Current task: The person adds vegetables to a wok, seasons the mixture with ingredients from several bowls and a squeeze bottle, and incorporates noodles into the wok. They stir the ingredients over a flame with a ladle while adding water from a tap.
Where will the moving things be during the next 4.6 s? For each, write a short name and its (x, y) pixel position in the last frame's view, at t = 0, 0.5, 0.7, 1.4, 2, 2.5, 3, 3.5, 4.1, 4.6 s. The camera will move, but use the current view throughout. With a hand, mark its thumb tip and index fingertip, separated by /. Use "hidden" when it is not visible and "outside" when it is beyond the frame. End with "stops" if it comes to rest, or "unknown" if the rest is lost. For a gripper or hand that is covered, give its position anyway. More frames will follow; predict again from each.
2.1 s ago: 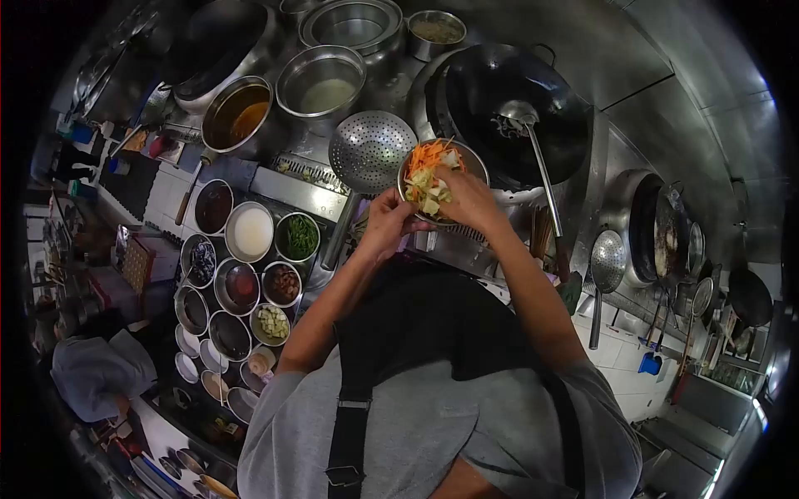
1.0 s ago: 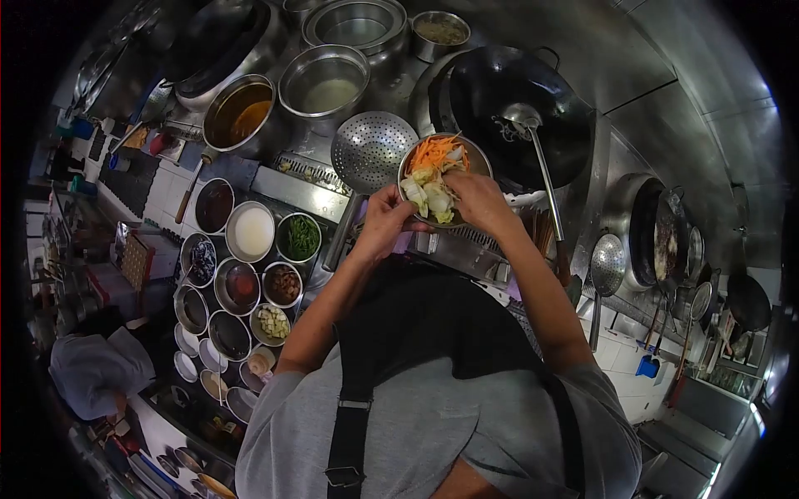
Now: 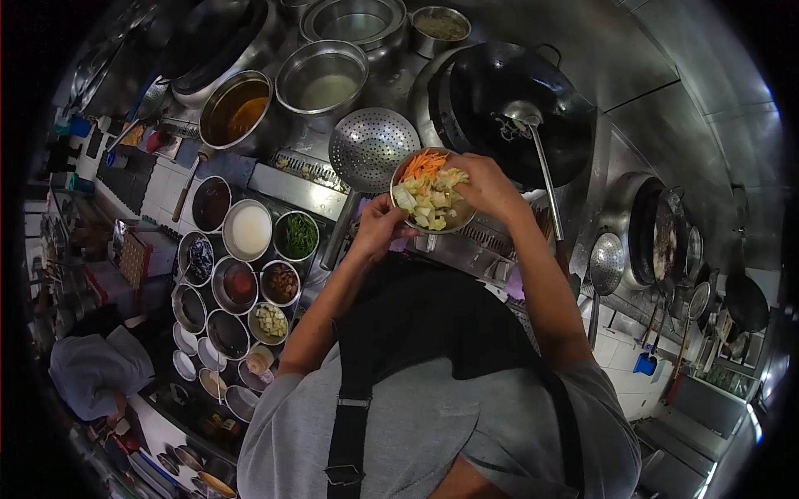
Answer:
steel bowl of cabbage and carrots: (433, 191) (431, 183) (440, 186) (432, 175) (378, 153) stops
long steel ladle with wooden grip: (539, 157) (539, 157) (539, 157) (539, 157) (460, 91) (347, 95) (493, 102) (542, 123) (342, 98) (372, 83)
handful of cabbage pieces: hidden hidden (446, 181) (526, 134) (514, 118) stops
left hand: (407, 210)/(407, 208) (405, 204)/(398, 207) (412, 208)/(404, 210) (402, 194)/(400, 195) (361, 180)/(359, 182) (395, 252)/(399, 253) (374, 246)/(378, 245) (428, 266)/(429, 268) (364, 266)/(368, 265) (359, 234)/(363, 232)
right hand: (461, 185)/(451, 166) (461, 176)/(465, 169) (446, 188)/(451, 174) (557, 169)/(569, 153) (477, 199)/(476, 181) (371, 116)/(364, 123) (560, 167)/(530, 159) (560, 203)/(563, 173) (366, 125)/(375, 131) (405, 150)/(406, 131)

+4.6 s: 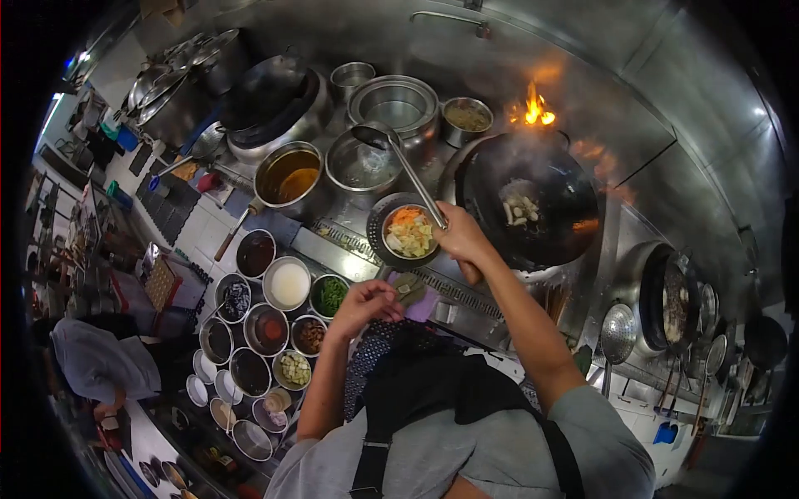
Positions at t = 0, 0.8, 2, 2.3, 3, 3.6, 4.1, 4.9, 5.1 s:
long steel ladle with wooden grip: (409, 171) (488, 191) (431, 100) (427, 108) (435, 121) (437, 124) (504, 185) (586, 282) (584, 329)
left hand: (391, 295)/(394, 295) (396, 33)/(392, 19) (378, 48)/(382, 39) (321, 177)/(327, 170) (360, 308)/(362, 297) (301, 414)/(304, 389) unknown
right hand: (433, 229)/(435, 214) (496, 263)/(489, 245) (440, 105)/(436, 108) (433, 111)/(432, 114) (444, 118)/(456, 124) (450, 122)/(437, 130) unknown

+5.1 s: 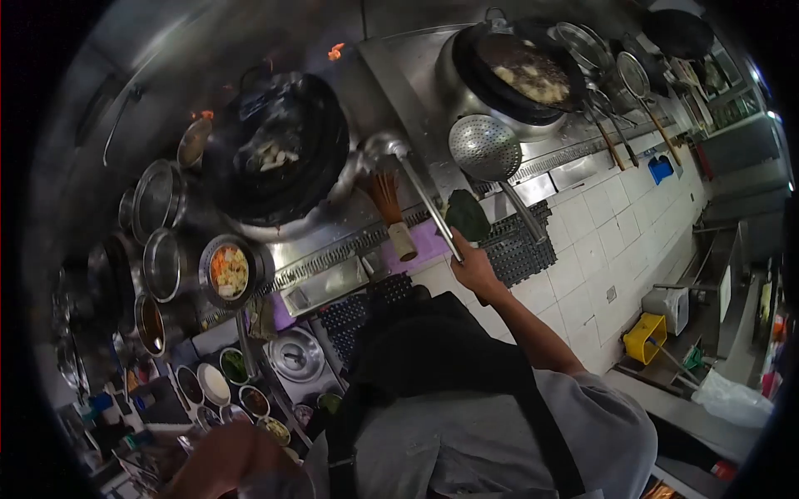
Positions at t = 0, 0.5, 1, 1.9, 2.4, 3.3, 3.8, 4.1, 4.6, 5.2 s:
long steel ladle with wooden grip: (418, 190) (422, 205) (422, 205) (425, 204) (299, 228) (217, 433) (230, 439) (239, 441) (254, 449) (254, 452)
left hand: outside/(198, 490) (478, 296)/(495, 262) (599, 243)/(592, 225) (479, 437)/(464, 426) outside/(322, 498) (269, 492)/(271, 494) (274, 497)/(277, 497) (273, 496)/(276, 496) outside (262, 494)/(264, 492)
right hand: (454, 258)/(453, 226) (510, 284)/(508, 287) (570, 202)/(573, 188) (452, 268)/(461, 268) (353, 327)/(354, 321) (268, 482)/(267, 475) (271, 490)/(271, 483) (272, 489)/(273, 481) (267, 489)/(268, 480) (265, 493)/(268, 485)

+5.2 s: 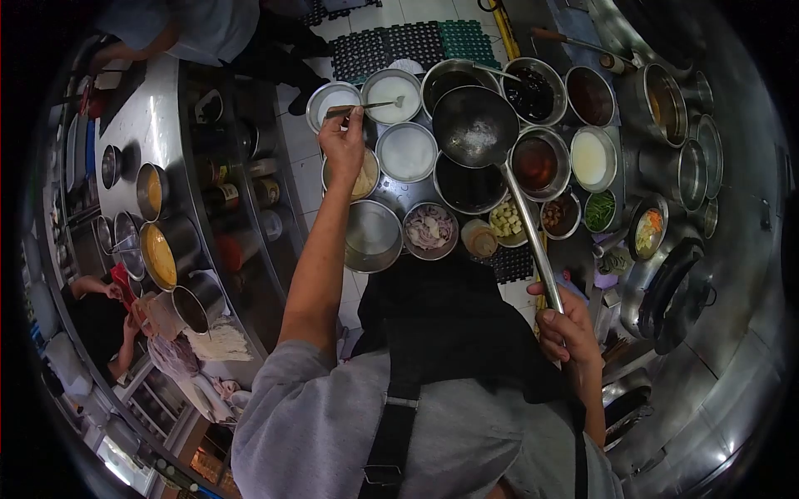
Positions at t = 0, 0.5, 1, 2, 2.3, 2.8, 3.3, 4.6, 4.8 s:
long steel ladle with wooden grip: (516, 196) (518, 200) (509, 206) (473, 216) (473, 218) (477, 227) (491, 225) (646, 206) (646, 202)
long steel seasoning spoon: (368, 106) (369, 109) (341, 114) (323, 190) (321, 189) (302, 179) (317, 177) hidden hidden
steel sauce spoon: (499, 72) (499, 72) (499, 72) (499, 72) (499, 72) (499, 72) (499, 72) (516, 93) (514, 107)
left hand: (360, 110)/(357, 111) (362, 112)/(357, 111) (324, 116)/(326, 119) (320, 189)/(321, 190) (318, 187)/(319, 188) (303, 175)/(300, 178) (307, 169)/(307, 171) (506, 97)/(498, 93) (502, 110)/(499, 115)
right hand: (546, 314)/(533, 292) (545, 315)/(533, 292) (544, 315)/(529, 292) (524, 323)/(506, 298) (521, 325)/(504, 301) (527, 334)/(510, 310) (537, 333)/(520, 309) (645, 294)/(638, 274) (645, 286)/(635, 265)

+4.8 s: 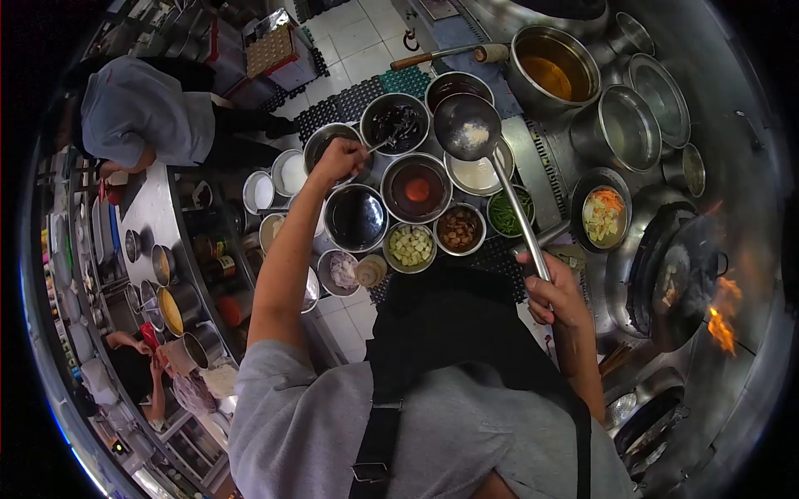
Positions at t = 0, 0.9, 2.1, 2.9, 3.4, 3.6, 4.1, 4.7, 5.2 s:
long steel ladle with wooden grip: (504, 182) (471, 176) (673, 343) (676, 337) (682, 346) (679, 363) (512, 265) (353, 196) (349, 194)
steel sauce spoon: (380, 146) (364, 149) hidden hidden hidden hidden (352, 175) hidden hidden
left hand: (366, 154)/(368, 159) (350, 156)/(346, 159) (563, 346)/(568, 339) (565, 343)/(569, 336) (543, 354)/(550, 345) (522, 351)/(527, 341) (441, 339)/(443, 326) unknown
right hand: (532, 282)/(520, 260) (493, 258)/(475, 241) (656, 357)/(653, 359) (650, 364)/(649, 359) (645, 375)/(660, 369) (645, 385)/(657, 379) (527, 352)/(524, 326) (395, 258)/(395, 229) (392, 259)/(393, 237)

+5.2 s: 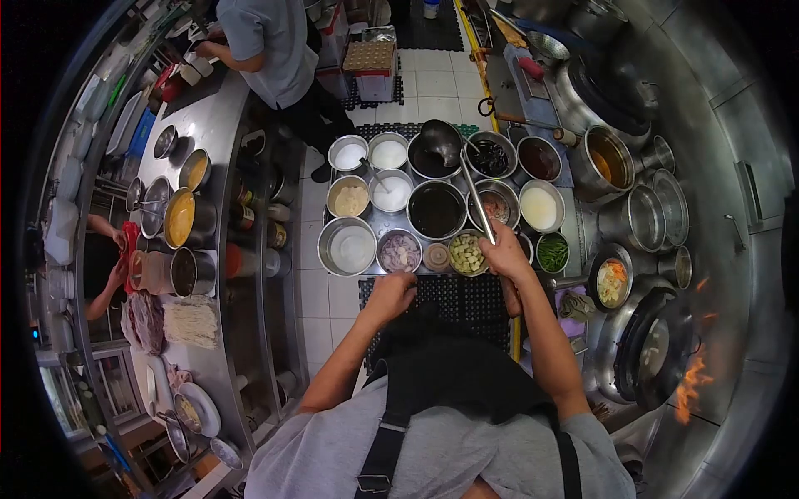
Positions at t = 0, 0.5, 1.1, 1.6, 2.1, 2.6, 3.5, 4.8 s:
long steel ladle with wooden grip: (468, 178) (471, 182) (624, 271) (660, 389) (656, 402) (656, 415) (655, 395) (480, 239)
squeeze bottle with tan cap: (436, 257) (436, 257) (441, 263) (585, 331) (634, 394) (631, 400) (639, 392) (435, 260)
left hand: (415, 294)/(415, 281) (435, 279)/(425, 249) (452, 277)/(441, 250) (578, 355)/(585, 328) (640, 402)/(633, 390) (646, 401)/(632, 397) (638, 405)/(640, 386) (444, 272)/(431, 248)
right hand: (482, 241)/(483, 228) (485, 240)/(482, 232) (613, 350)/(608, 328) (631, 401)/(636, 399) (622, 429)/(629, 422) (624, 442)/(626, 436) (625, 420)/(639, 414) (501, 311)/(508, 280)

